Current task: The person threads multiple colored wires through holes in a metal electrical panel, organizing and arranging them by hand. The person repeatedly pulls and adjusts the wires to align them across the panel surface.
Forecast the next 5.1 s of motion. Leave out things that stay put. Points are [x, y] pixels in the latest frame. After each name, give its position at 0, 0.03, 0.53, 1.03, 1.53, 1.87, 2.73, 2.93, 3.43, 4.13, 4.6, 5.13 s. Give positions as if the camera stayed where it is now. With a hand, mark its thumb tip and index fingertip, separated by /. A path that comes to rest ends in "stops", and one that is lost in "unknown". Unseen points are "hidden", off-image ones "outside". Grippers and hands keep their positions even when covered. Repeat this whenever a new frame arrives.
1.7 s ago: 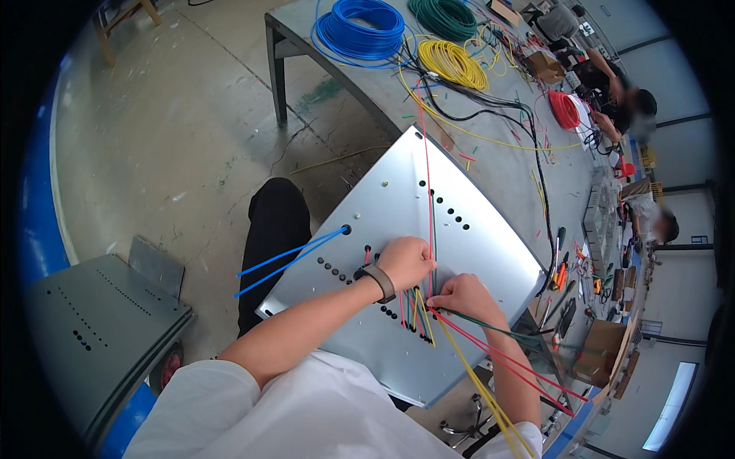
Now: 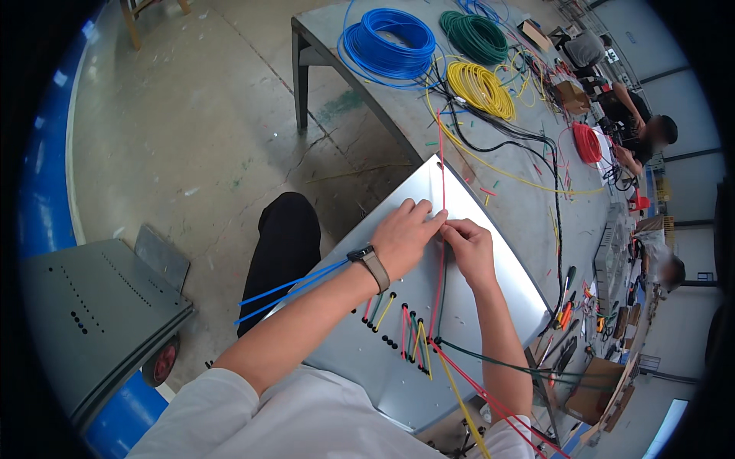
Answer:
red wire: [443, 227] [444, 227] [471, 258] [475, 270] [481, 275] [441, 250] [434, 275] stops
left hand: [422, 231]/[443, 214] [423, 232]/[445, 214] [473, 290]/[482, 279] [474, 294]/[485, 282] [472, 289]/[485, 271] [435, 328]/[451, 305] [387, 336]/[395, 330] [400, 343]/[406, 335] [434, 353]/[439, 343] [431, 338]/[430, 332] [419, 325]/[417, 318] [417, 333]/[417, 326]
right hand: [443, 227]/[440, 226] [445, 228]/[442, 226] [477, 296]/[476, 289] [481, 298]/[480, 291] [487, 285]/[485, 282] [444, 223]/[450, 226] [501, 266]/[496, 271] [500, 325]/[494, 326] [456, 354]/[456, 347] [441, 351]/[440, 343] [442, 356]/[436, 347] [459, 377]/[456, 372]

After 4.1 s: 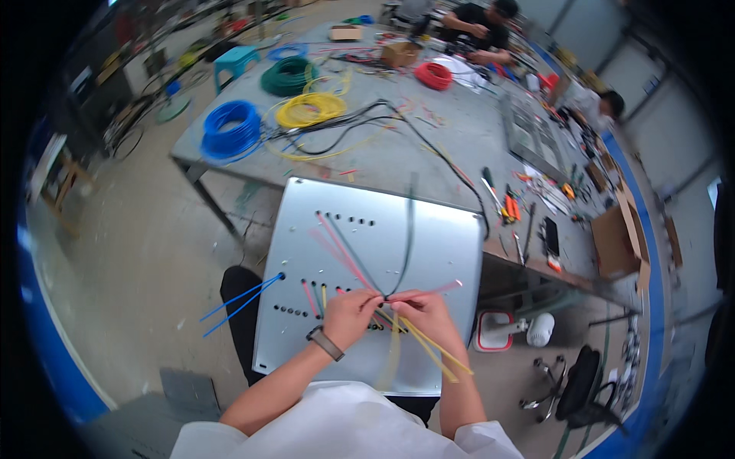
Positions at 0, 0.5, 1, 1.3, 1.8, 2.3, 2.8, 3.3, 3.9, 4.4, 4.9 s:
long yellow wire: [393, 356] [393, 356] [393, 356] [393, 356] [393, 356] [374, 347] [419, 338] [396, 244] [457, 200] [332, 204] [304, 224]
left hand: [378, 300]/[377, 297] [362, 296]/[359, 293] [364, 303]/[363, 299] [373, 303]/[372, 299] [377, 303]/[377, 300] [376, 309]/[377, 301] [393, 313]/[392, 303] [396, 303]/[390, 300] [389, 302]/[388, 283] [382, 286]/[394, 276] [378, 267]/[378, 267]
right hand: [394, 304]/[391, 299] [389, 305]/[383, 302] [439, 318]/[434, 316] [419, 312]/[413, 309] [401, 304]/[397, 299] [396, 317]/[392, 308] [404, 314]/[398, 309] [393, 308]/[387, 304] [397, 301]/[394, 297] [394, 287]/[398, 294] [406, 298]/[405, 295]

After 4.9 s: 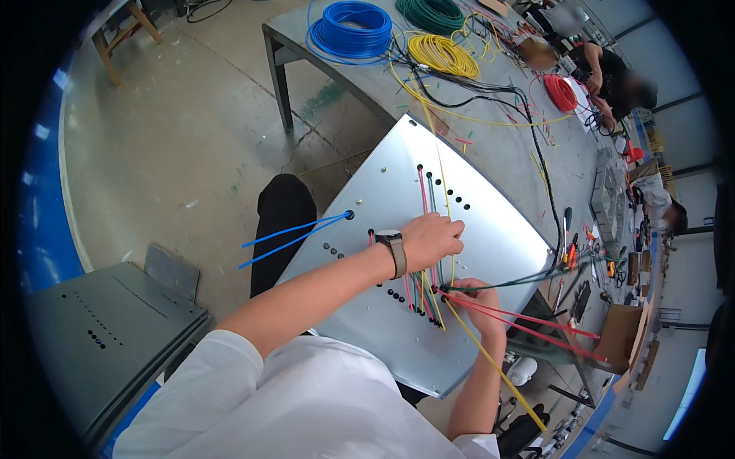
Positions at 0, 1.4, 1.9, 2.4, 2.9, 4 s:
long yellow wire: [444, 189] [436, 182] [435, 177] [453, 178] [477, 230] [454, 192]
left hand: [448, 251]/[448, 252] [430, 219]/[444, 213] [419, 191]/[439, 175] [437, 201]/[459, 180] [481, 269]/[487, 240] [449, 258]/[457, 229]
right hand: [452, 292]/[452, 288] [470, 251]/[469, 254] [441, 195]/[441, 198] [459, 202]/[455, 201] [488, 268]/[488, 263] [470, 204]/[468, 205]

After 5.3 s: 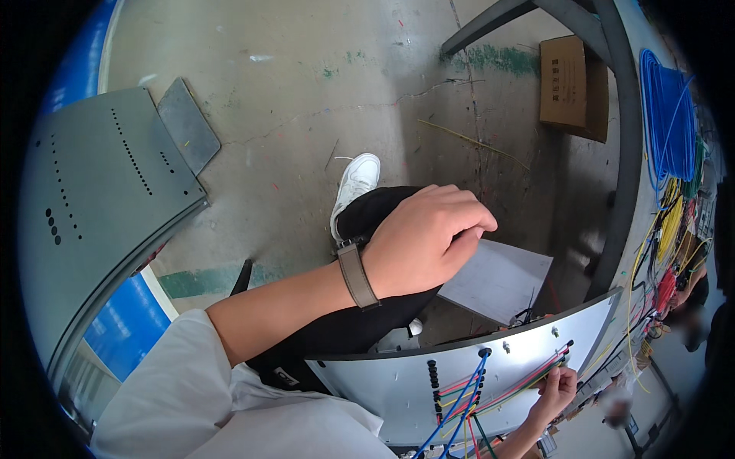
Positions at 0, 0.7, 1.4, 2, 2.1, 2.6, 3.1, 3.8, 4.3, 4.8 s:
red wire: hidden hidden hidden hidden hidden hidden [485, 411] [499, 378] [504, 367] [506, 365]
left hand: [473, 231]/[483, 229] [470, 230]/[481, 231] [470, 228]/[480, 228] [468, 225]/[476, 226] [465, 223]/[474, 223] [372, 278]/[380, 271] [419, 432]/[425, 425] [467, 446]/[480, 439] [477, 441]/[482, 431] [477, 439]/[481, 431]
right hand: [558, 366]/[553, 375] [557, 370]/[554, 378] [557, 370]/[554, 377] [550, 365]/[549, 372] [548, 361]/[547, 367] [528, 392]/[524, 391] [467, 416]/[467, 411] [466, 419]/[473, 411] [477, 416]/[488, 405] [480, 412]/[486, 402]

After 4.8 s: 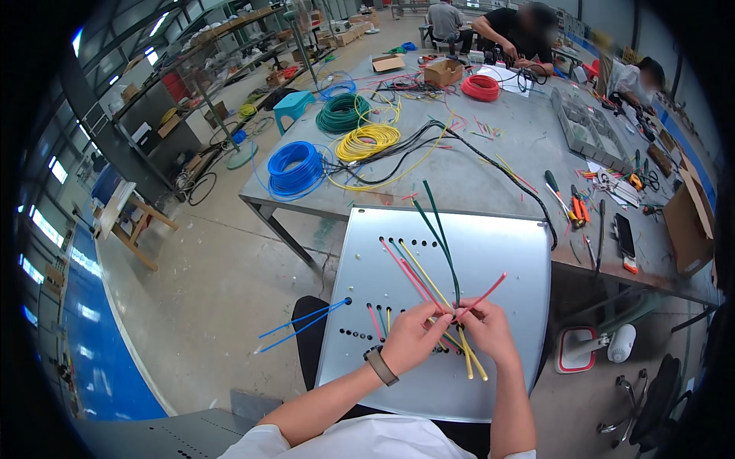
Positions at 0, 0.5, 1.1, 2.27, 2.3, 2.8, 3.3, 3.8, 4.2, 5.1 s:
red wire: [423, 285] [379, 309] [361, 338] [379, 348] [385, 349] [369, 345] [369, 350] [378, 347] [386, 353] [376, 343]
left hand: [449, 319]/[451, 313] [434, 325]/[436, 319] [399, 332]/[400, 330] [322, 349]/[330, 351] [326, 352]/[332, 355] [394, 344]/[397, 335] [397, 341]/[398, 338] [406, 347]/[414, 333] [421, 357]/[430, 329] [347, 346]/[346, 336]
right hand: [458, 312]/[455, 304] [474, 324]/[473, 322] [432, 353]/[431, 326] [432, 360]/[428, 331] [433, 361]/[428, 331] [431, 347]/[427, 328] [433, 337]/[426, 328] [450, 358]/[447, 338] [439, 360]/[436, 330] [385, 356]/[378, 342]

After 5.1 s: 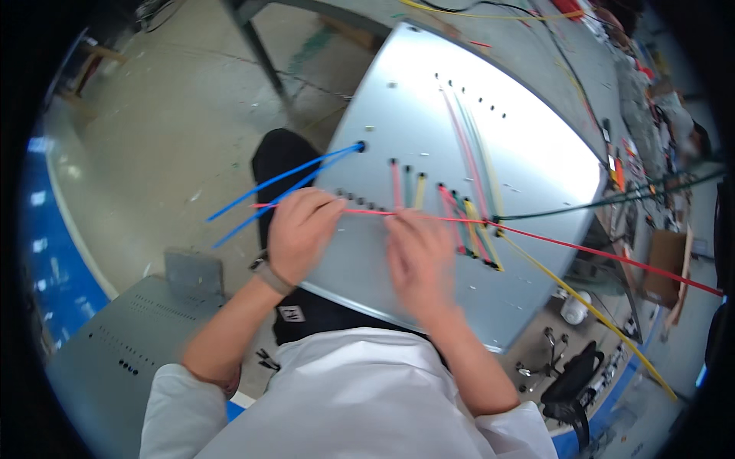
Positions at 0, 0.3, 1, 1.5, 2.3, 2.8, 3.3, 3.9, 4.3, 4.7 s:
red wire: [367, 212] [358, 201] [349, 192] [360, 192] [387, 203] [376, 201] [365, 197] [407, 208] [417, 209] [417, 209]
left hand: [339, 218]/[344, 203] [338, 206]/[342, 196] [318, 197]/[325, 182] [344, 215]/[355, 186] [430, 260]/[430, 194] [423, 251]/[420, 189] [407, 243]/[396, 181] [361, 198]/[331, 161] [357, 198]/[328, 160] [341, 211]/[320, 178]
right hand: [395, 244]/[393, 222] [378, 211]/[376, 201] [369, 199]/[369, 192] [370, 200]/[367, 194] [457, 217]/[463, 210] [443, 211]/[447, 203] [422, 207]/[421, 195] [419, 241]/[423, 209] [424, 251]/[442, 213] [477, 270]/[491, 241]

